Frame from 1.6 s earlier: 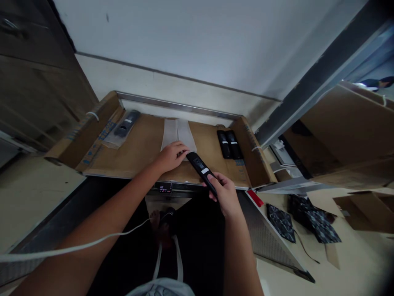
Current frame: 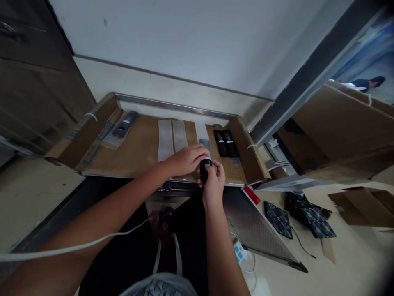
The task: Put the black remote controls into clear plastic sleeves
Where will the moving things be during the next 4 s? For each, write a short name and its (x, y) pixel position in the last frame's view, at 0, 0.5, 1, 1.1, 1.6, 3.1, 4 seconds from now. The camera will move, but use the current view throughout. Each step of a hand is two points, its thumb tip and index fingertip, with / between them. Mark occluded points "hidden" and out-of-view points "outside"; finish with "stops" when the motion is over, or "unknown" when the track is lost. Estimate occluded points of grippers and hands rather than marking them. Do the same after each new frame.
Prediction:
black remote control: (206, 160) (213, 160) (215, 162) (215, 163) (217, 164) (185, 135) (173, 131)
clear plastic sleeve: (203, 139) (209, 145) (202, 141) (199, 141) (210, 145) (188, 144) (177, 142)
left hand: (205, 156)/(209, 159) (209, 160)/(214, 161) (211, 158)/(215, 159) (212, 159)/(215, 159) (216, 161)/(219, 164) (187, 131)/(187, 130) (175, 129)/(176, 122)
right hand: (207, 164)/(211, 161) (215, 165)/(220, 167) (219, 166)/(220, 168) (219, 166)/(221, 165) (217, 168)/(220, 170) (198, 167)/(202, 162) (183, 177)/(184, 177)

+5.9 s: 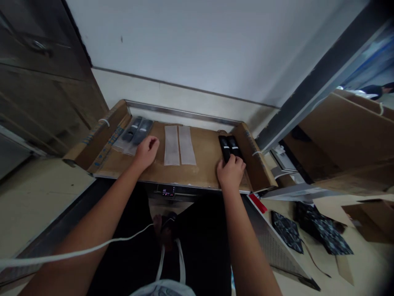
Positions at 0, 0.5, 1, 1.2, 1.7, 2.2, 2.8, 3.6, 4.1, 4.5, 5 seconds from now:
black remote control: (225, 148) (218, 147) (219, 147) (221, 147) (221, 147) (223, 146) (203, 155) (201, 157) (200, 156) (192, 155) (186, 155)
clear plastic sleeve: (172, 146) (172, 146) (172, 146) (172, 146) (172, 146) (172, 146) (178, 138) (176, 136) (173, 135) (174, 135) (178, 140)
left hand: (160, 144)/(161, 144) (161, 144)/(161, 146) (162, 145)/(161, 147) (162, 146)/(161, 147) (162, 146)/(162, 147) (171, 163)/(171, 162) (181, 149)/(183, 148) (181, 148)/(182, 145) (180, 148)/(182, 145) (182, 148)/(183, 146) (179, 153)/(180, 152)
right hand: (223, 161)/(229, 156) (214, 154)/(223, 154) (218, 151)/(224, 152) (219, 150)/(225, 152) (219, 150)/(224, 152) (221, 149)/(225, 152) (213, 156)/(214, 162) (210, 158)/(211, 164) (206, 158)/(205, 163) (197, 161)/(194, 159) (186, 162)/(187, 153)

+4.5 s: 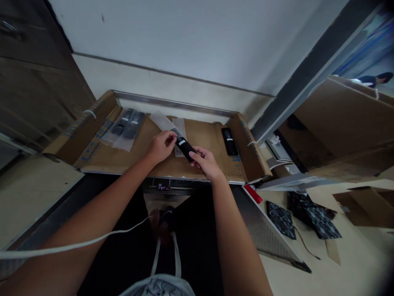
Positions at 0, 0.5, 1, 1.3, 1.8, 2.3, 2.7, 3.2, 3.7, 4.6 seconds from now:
black remote control: (184, 146) (177, 146) (164, 150) (158, 141) (157, 145) (146, 126) (145, 123) (145, 123) (145, 121) (140, 119)
black remote control: (229, 141) (229, 141) (229, 141) (229, 141) (229, 141) (229, 141) (229, 141) (229, 141) (223, 141) (219, 141)
clear plastic sleeve: (164, 124) (169, 130) (150, 134) (159, 141) (160, 150) (147, 131) (144, 128) (144, 128) (144, 124) (138, 121)
left hand: (175, 140)/(176, 138) (172, 145)/(172, 143) (165, 149)/(164, 146) (172, 162)/(171, 158) (162, 142)/(166, 143) (152, 133)/(149, 120) (134, 151)/(135, 138) (144, 141)/(149, 136) (151, 135)/(154, 129) (155, 133)/(152, 127)
right hand: (190, 153)/(188, 150) (178, 153)/(180, 145) (165, 152)/(172, 147) (169, 158)/(173, 149) (170, 171)/(171, 157) (212, 163)/(214, 157) (215, 161)/(217, 161) (222, 155)/(226, 150) (218, 146)/(227, 142) (214, 145)/(224, 143)

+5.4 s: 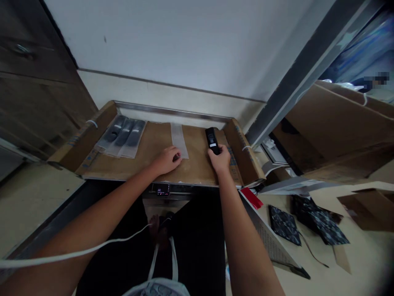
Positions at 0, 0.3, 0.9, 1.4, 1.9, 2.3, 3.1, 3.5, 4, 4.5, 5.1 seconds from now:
black remote control: (213, 144) (209, 148) (200, 164) (198, 163) (192, 159) (189, 154) (187, 153) (187, 149) (185, 143) (181, 139) (183, 150)
clear plastic sleeve: (179, 141) (178, 140) (178, 136) (173, 136) (174, 135) (186, 137) (185, 137) (187, 139) (184, 140) (182, 140) (183, 156)
left hand: (180, 157)/(180, 158) (181, 154)/(181, 156) (183, 150)/(186, 150) (182, 151)/(187, 150) (185, 152)/(189, 150) (184, 154)/(189, 151) (181, 151)/(186, 147) (183, 152)/(187, 149) (185, 154)/(187, 151) (188, 158)/(190, 155) (177, 145)/(178, 145)
right hand: (210, 150)/(215, 147) (207, 151)/(210, 150) (202, 167)/(201, 166) (200, 165)/(198, 156) (190, 159)/(192, 150) (189, 155)/(197, 155) (183, 162)/(192, 149) (185, 159)/(195, 152) (190, 154)/(196, 153) (191, 155)/(191, 151) (190, 181)/(188, 172)

